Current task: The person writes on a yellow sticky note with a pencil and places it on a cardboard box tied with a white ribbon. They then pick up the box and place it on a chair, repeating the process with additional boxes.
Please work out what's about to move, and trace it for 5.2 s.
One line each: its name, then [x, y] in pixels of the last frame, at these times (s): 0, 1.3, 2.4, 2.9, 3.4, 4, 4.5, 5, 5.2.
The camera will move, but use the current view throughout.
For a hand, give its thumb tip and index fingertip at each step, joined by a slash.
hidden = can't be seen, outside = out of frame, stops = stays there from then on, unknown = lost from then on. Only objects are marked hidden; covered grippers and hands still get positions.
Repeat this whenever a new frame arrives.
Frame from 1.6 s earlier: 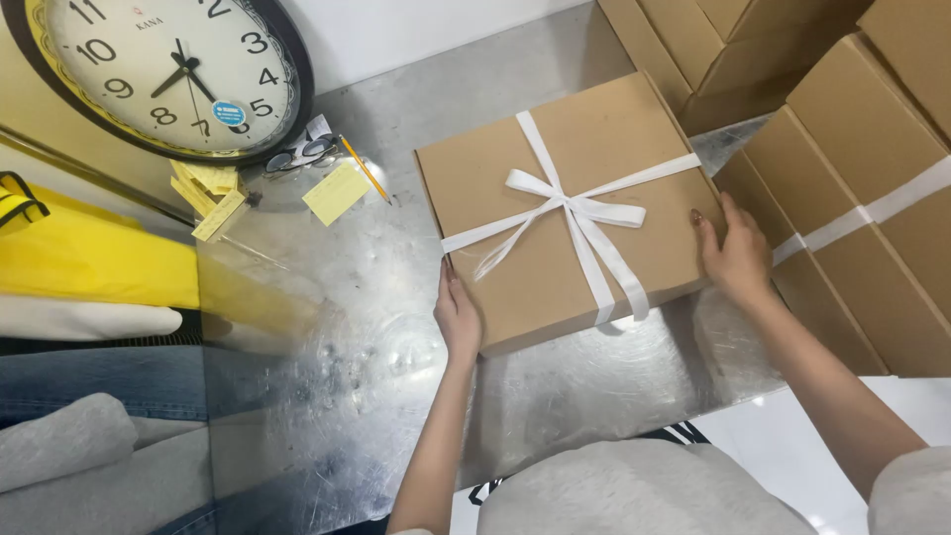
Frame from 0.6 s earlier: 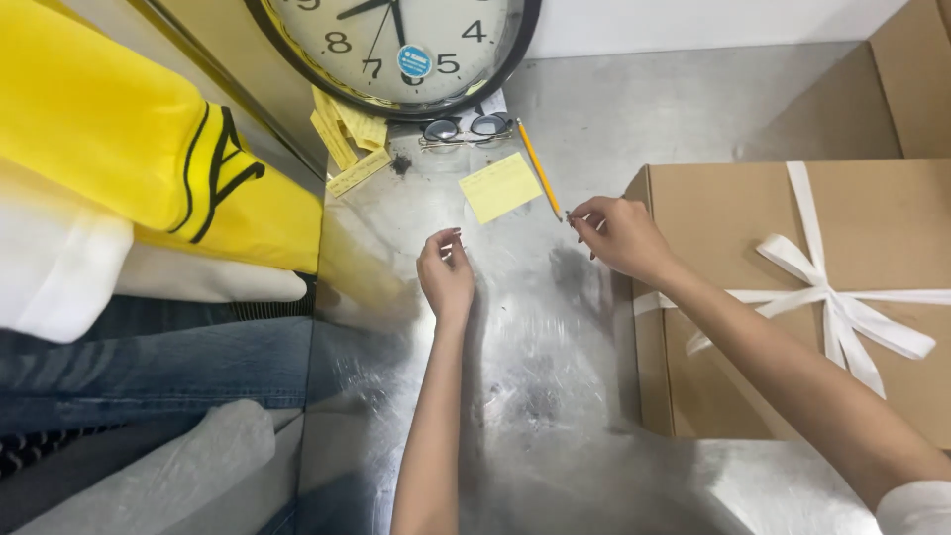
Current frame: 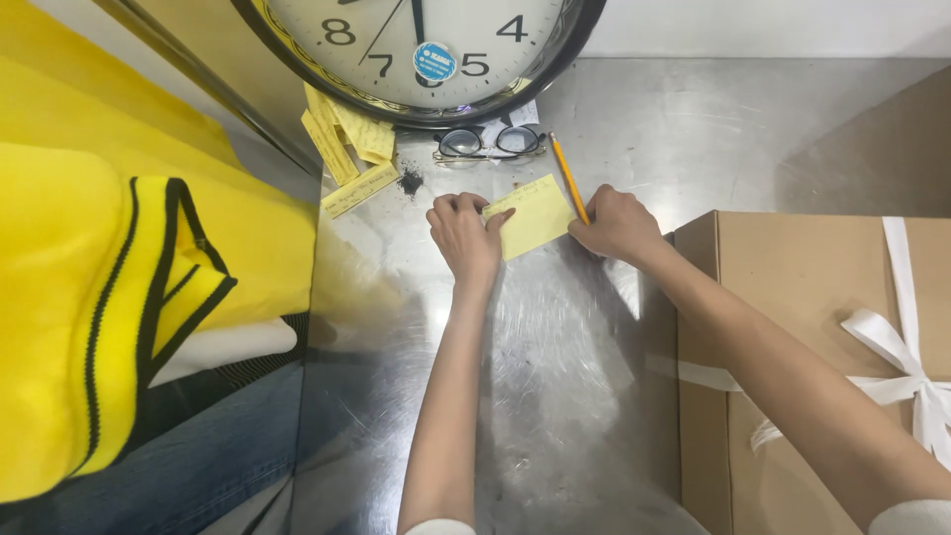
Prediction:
yellow sticky note pad: [528, 217] [785, 446] [782, 446] [792, 456] [801, 460] [810, 478] [804, 473] [787, 482] [782, 487]
yellow pencil: [571, 183] outside outside outside outside outside outside outside outside
left hand: [502, 218]/[482, 210] [737, 430]/[746, 397] [713, 437]/[719, 411] [722, 444]/[736, 430] [731, 444]/[749, 441] [742, 456]/[757, 449] [732, 454]/[752, 456] [726, 453]/[732, 444] [722, 458]/[722, 447]
right hand: [575, 229]/[594, 221] [815, 406]/[807, 372] [808, 437]/[803, 405] [809, 450]/[808, 409] [819, 446]/[820, 416] [820, 449]/[813, 426] [813, 452]/[817, 428] [809, 446]/[803, 431] [807, 446]/[801, 433]

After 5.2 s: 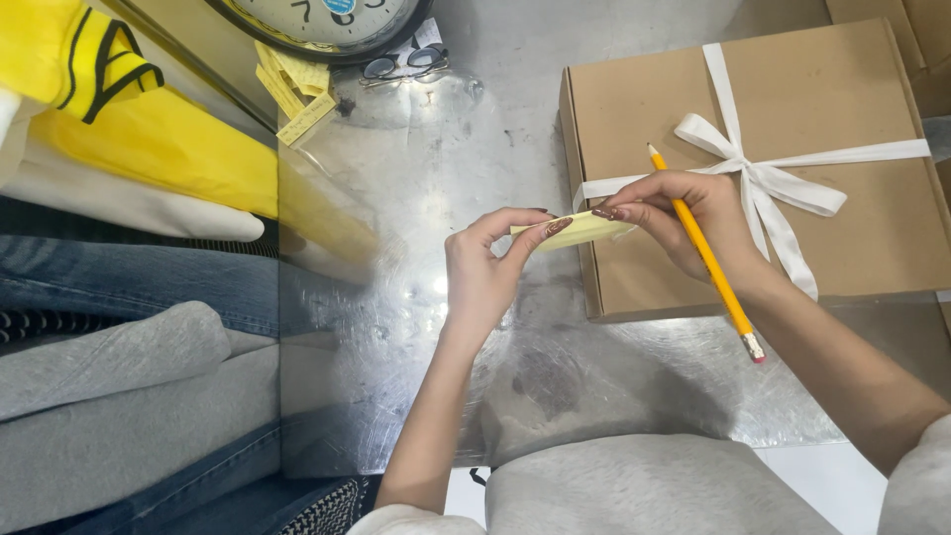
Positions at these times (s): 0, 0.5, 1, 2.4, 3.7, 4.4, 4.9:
yellow sticky note pad: [580, 229] [581, 242] [582, 264] [639, 306] [641, 385] [634, 380] [616, 384]
yellow pencil: [706, 254] [727, 238] [712, 237] [802, 332] [699, 389] [709, 387] [667, 386]
left hand: [549, 230]/[547, 221] [554, 241]/[546, 230] [570, 230]/[568, 229] [596, 286]/[607, 277] [598, 373]/[592, 380] [619, 374]/[583, 363] [609, 376]/[577, 368]
right hand: [614, 211]/[606, 201] [611, 225]/[608, 217] [596, 221]/[597, 224] [667, 280]/[673, 278] [661, 354]/[673, 356] [660, 358]/[656, 348] [623, 353]/[647, 382]

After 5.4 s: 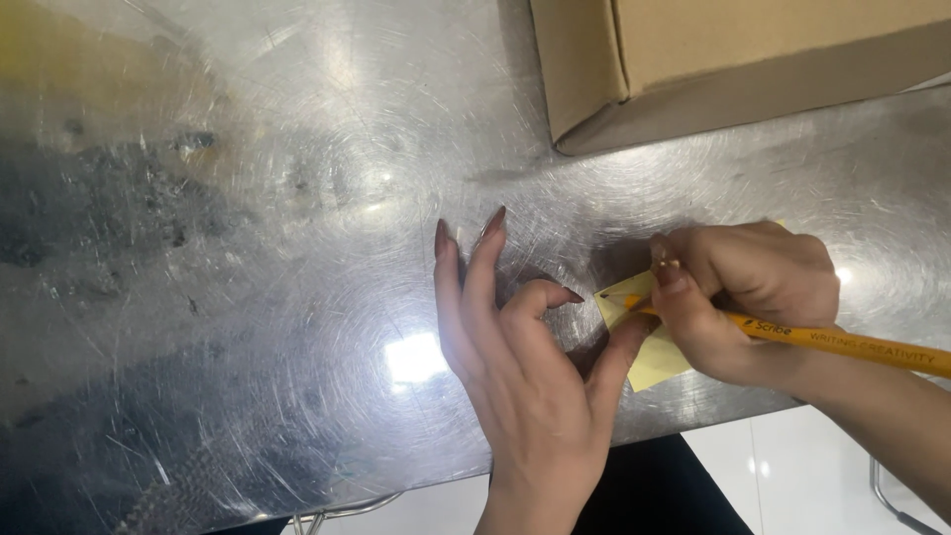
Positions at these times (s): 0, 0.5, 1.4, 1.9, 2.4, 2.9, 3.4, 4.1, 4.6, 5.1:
yellow sticky note pad: [660, 333] [661, 335] [661, 330] [666, 329] [666, 330] [673, 325] [677, 331] [679, 316] stops
yellow pencil: [795, 333] [796, 329] [799, 331] [804, 331] [810, 329] [817, 315] [800, 298] [825, 305] stops
right hand: [662, 254]/[731, 313] [665, 250]/[739, 314] [676, 252]/[746, 311] [685, 248]/[751, 312] [683, 244]/[754, 310] [686, 243]/[759, 302] [641, 280]/[692, 279] [689, 241]/[767, 289] [699, 231]/[778, 279] [695, 232]/[775, 287]

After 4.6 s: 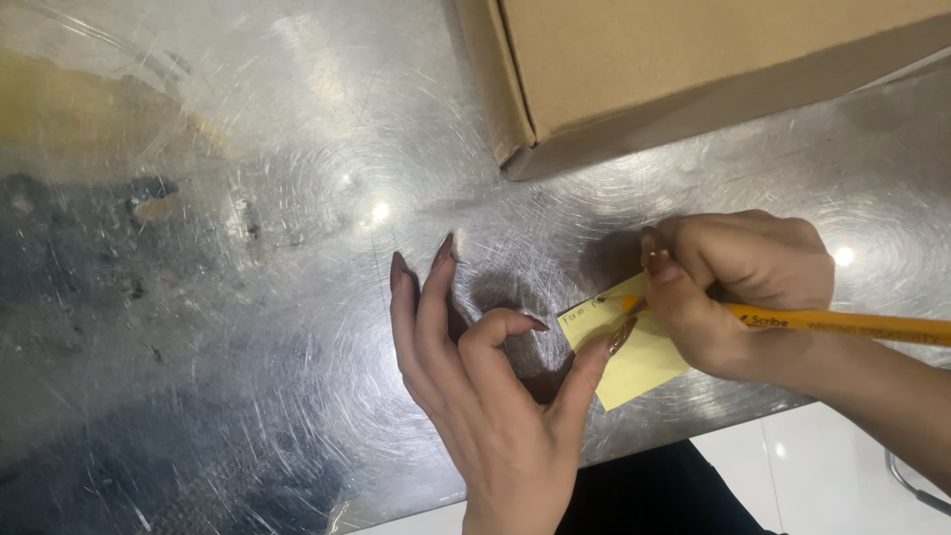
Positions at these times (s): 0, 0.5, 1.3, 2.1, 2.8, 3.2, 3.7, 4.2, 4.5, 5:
yellow sticky note pad: [639, 340] [639, 344] [642, 341] [642, 338] [640, 336] [643, 335] [641, 335] [654, 331] stops
yellow pencil: [791, 320] [794, 324] [799, 324] [808, 323] [809, 322] [815, 323] [813, 313] [839, 300] stops
right hand: [656, 248]/[737, 297] [653, 250]/[736, 304] [660, 248]/[741, 307] [671, 248]/[738, 319] [690, 242]/[745, 324] [695, 243]/[751, 321] [685, 229]/[737, 318] [698, 221]/[777, 298] [689, 225]/[768, 294] [702, 221]/[777, 293]

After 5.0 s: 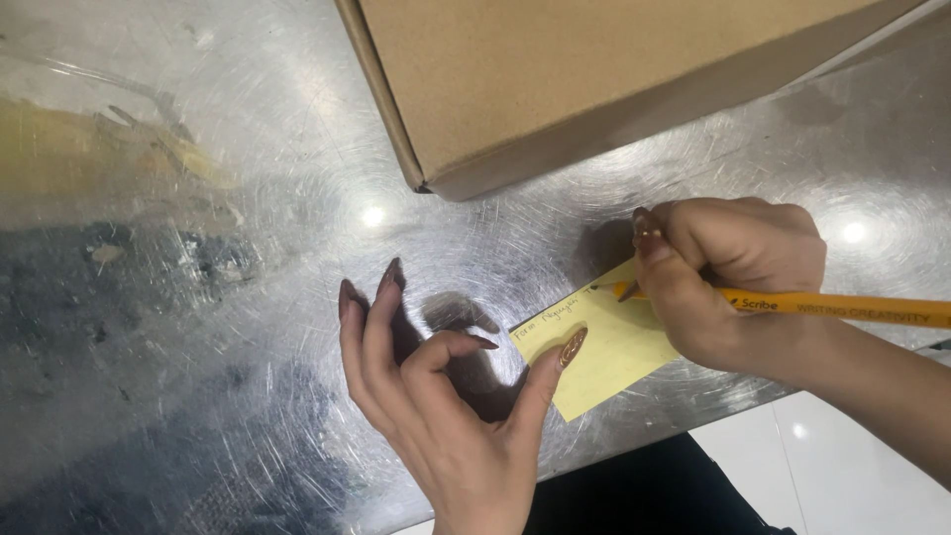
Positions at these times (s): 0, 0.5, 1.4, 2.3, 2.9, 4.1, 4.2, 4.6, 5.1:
yellow pencil: [783, 303] [788, 299] [797, 288] [799, 290] [804, 289] [813, 284] [813, 284] [807, 290] [829, 281]
right hand: [648, 227]/[722, 295] [648, 222]/[726, 292] [663, 217]/[736, 285] [668, 219]/[748, 288] [677, 214]/[752, 290] [697, 206]/[748, 288] [695, 209]/[744, 294] [693, 206]/[742, 293] [718, 199]/[768, 276]

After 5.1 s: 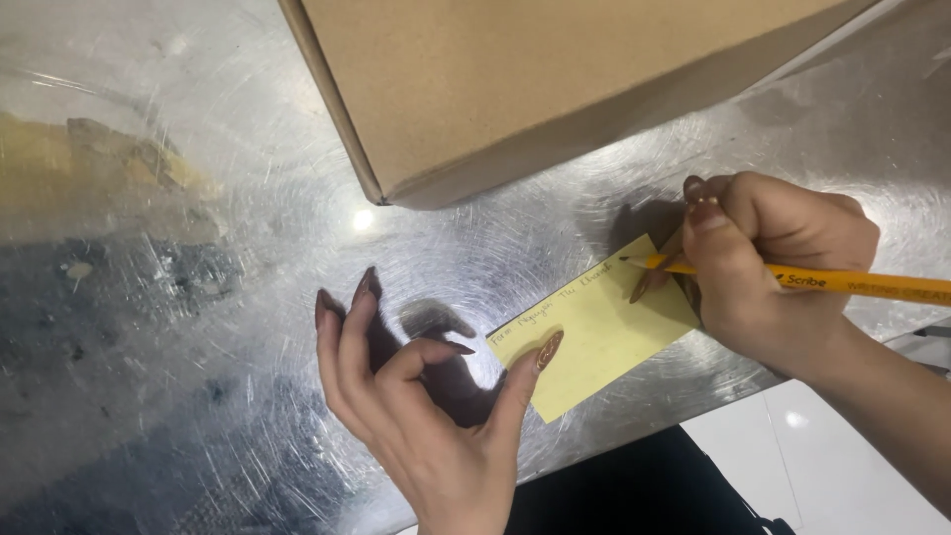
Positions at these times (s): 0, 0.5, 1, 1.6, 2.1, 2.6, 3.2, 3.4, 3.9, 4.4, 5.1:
yellow sticky note pad: [593, 328] [598, 327] [597, 325] [594, 336] [567, 372] [560, 382] [560, 377] [562, 375] [567, 370] [566, 380] [565, 368]
yellow pencil: [805, 278] [812, 276] [814, 272] [775, 296] [692, 384] [692, 384] [697, 380] [698, 379] [700, 349] [695, 369] [708, 373]
left hand: [547, 346]/[447, 358] [549, 346]/[452, 355] [548, 341]/[452, 355] [547, 357]/[451, 353] [532, 373]/[451, 357] [537, 381]/[463, 359] [542, 377]/[466, 359] stops
right hand: [695, 197]/[747, 274] [705, 193]/[763, 270] [709, 190]/[769, 266] [648, 234]/[680, 257] [548, 310]/[617, 359] [559, 310]/[619, 362] [566, 307]/[626, 359] [564, 305]/[626, 358] [570, 292]/[636, 347] [549, 323]/[609, 339] [565, 299]/[634, 349]

